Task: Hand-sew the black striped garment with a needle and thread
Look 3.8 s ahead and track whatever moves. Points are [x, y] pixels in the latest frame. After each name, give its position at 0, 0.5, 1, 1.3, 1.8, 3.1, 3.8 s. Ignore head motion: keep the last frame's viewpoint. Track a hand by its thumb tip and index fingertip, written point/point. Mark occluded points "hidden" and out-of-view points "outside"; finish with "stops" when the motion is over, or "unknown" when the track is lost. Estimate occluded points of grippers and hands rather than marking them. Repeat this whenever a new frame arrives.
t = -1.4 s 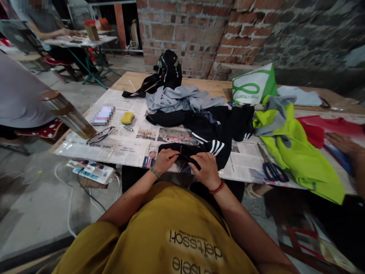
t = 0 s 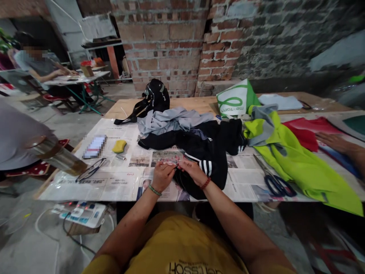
sewing needle with thread: [177, 166] [180, 166] [183, 166] [185, 164] [186, 159] [182, 156] [174, 167]
left hand: [174, 168]/[177, 167] [178, 171]/[179, 170] [179, 171]/[181, 172] [179, 172]/[181, 173] [179, 172]/[180, 173] [175, 173]/[176, 172] [169, 172]/[174, 172]
right hand: [180, 162]/[177, 165] [181, 165]/[181, 166] [183, 164]/[185, 166] [187, 160]/[189, 162] [194, 152]/[194, 153] [185, 152]/[184, 151] [179, 167]/[173, 168]

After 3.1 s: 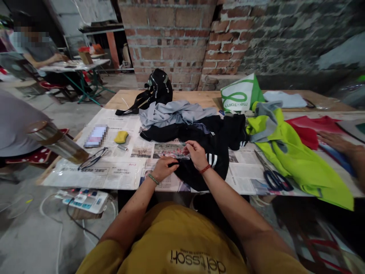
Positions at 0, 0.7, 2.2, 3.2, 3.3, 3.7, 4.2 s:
sewing needle with thread: [185, 148] [176, 158] [177, 158] [177, 160] [178, 161] [177, 161] [178, 167]
right hand: [188, 144]/[187, 143] [181, 159]/[175, 159] [180, 156]/[180, 150] [178, 159]/[182, 166] [179, 158]/[181, 165] [180, 159]/[179, 161] [183, 179]/[181, 183]

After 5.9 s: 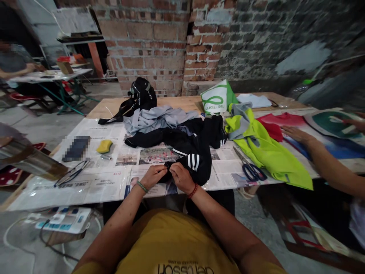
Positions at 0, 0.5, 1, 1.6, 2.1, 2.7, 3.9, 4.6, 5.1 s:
black garment with white stripes: [188, 148] [188, 147] [187, 148] [181, 144] [182, 149] [187, 145] [190, 144] [190, 145] [186, 147]
sewing needle with thread: [169, 169] [166, 168] [175, 162] [178, 153] [195, 139] [180, 162] [183, 162] [183, 161] [171, 170]
left hand: [167, 170]/[166, 176] [166, 170]/[166, 175] [166, 170]/[165, 175] [164, 171]/[164, 174] [163, 171]/[164, 174] [162, 172]/[163, 171] [164, 170]/[167, 172] [169, 170]/[169, 161] [167, 169]/[168, 167]
right hand: [171, 171]/[168, 171] [169, 170]/[165, 170] [175, 161]/[174, 161] [188, 143]/[189, 142] [206, 129]/[207, 129] [185, 159]/[185, 158] [187, 159]/[185, 158] [186, 158]/[186, 157] [174, 173]/[172, 172]

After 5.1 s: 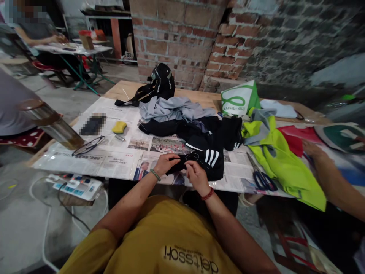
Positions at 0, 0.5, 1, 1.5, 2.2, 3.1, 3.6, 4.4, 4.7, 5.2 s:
sewing needle with thread: [185, 162] [182, 162] [182, 161] [184, 163] [189, 161] [184, 156] [181, 154] [187, 150] [187, 147] [205, 136]
left hand: [179, 160]/[180, 158] [179, 161]/[180, 159] [179, 162]/[181, 161] [183, 164]/[184, 164] [179, 162]/[182, 160] [176, 161]/[181, 160] [178, 160]/[179, 159] stops
right hand: [188, 165]/[185, 164] [183, 166]/[180, 166] [183, 166]/[181, 168] [185, 165]/[183, 169] [192, 163]/[192, 158] [185, 158]/[183, 157] [183, 153]/[183, 155] [188, 144]/[191, 146] [193, 138]/[196, 139] [215, 128]/[217, 128]

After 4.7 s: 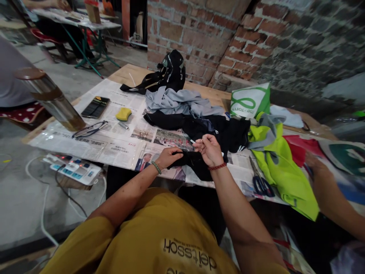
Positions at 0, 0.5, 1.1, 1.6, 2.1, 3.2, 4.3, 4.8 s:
black garment with white stripes: [209, 135] [207, 142] [208, 142] [208, 139] [207, 141] stops
sewing needle with thread: [194, 144] [215, 134] [223, 130] [187, 144] [182, 149] [183, 154] [185, 154] hidden
left hand: [182, 155]/[183, 155] [182, 155]/[182, 154] [182, 155]/[182, 154] [181, 155]/[183, 154] [180, 159]/[184, 161] [180, 157]/[184, 156] [177, 164]/[180, 164] [179, 164]/[181, 165]
right hand: [203, 136]/[205, 137] [228, 127]/[229, 127] [237, 121]/[239, 122] [192, 146]/[186, 145] [192, 153]/[185, 151] [188, 154]/[182, 152] [187, 153]/[186, 144] [184, 159]/[181, 151]

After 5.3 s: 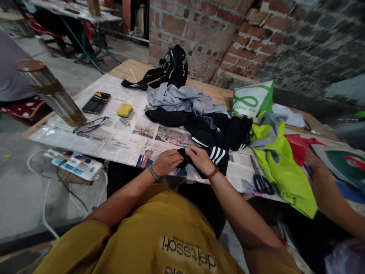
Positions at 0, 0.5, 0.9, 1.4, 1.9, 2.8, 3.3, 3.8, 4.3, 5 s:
black garment with white stripes: [210, 139] [211, 140] [213, 138] [217, 140] [218, 140] stops
sewing needle with thread: hidden hidden [182, 156] [186, 158] hidden hidden [185, 156] [187, 157] [191, 154] [188, 151]
left hand: [182, 160]/[183, 160] [182, 158]/[184, 159] [180, 152]/[180, 152] [182, 154]/[182, 154] [184, 157]/[183, 156] [184, 155]/[181, 155] [184, 156]/[183, 156] stops
right hand: [186, 150]/[187, 156] [184, 153]/[186, 159] [206, 150]/[200, 147] [196, 162]/[193, 154] [194, 163]/[190, 158] [193, 163]/[189, 156] [188, 160]/[187, 153] [190, 158]/[187, 158] [192, 151]/[192, 154] [191, 150]/[191, 153]

